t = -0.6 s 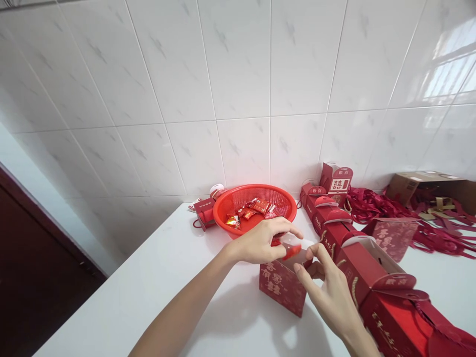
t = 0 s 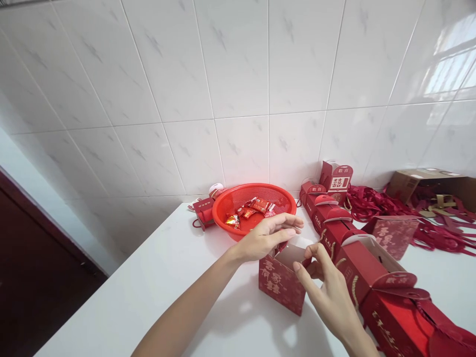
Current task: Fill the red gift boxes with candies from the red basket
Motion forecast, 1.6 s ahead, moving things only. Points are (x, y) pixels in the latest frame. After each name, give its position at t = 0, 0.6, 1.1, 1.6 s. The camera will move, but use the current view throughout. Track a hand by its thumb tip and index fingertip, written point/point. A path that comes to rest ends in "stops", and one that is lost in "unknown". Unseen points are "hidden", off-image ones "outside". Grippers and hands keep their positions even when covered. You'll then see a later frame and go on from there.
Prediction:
red patterned gift box: (285, 278) (284, 276) (280, 275) (279, 254)
left hand: (299, 232)/(305, 228) (284, 256)/(288, 229) (270, 251)/(275, 253) (272, 231)/(277, 223)
right hand: (294, 261)/(305, 264) (297, 259)/(303, 265) (303, 260)/(301, 256) (311, 273)/(308, 267)

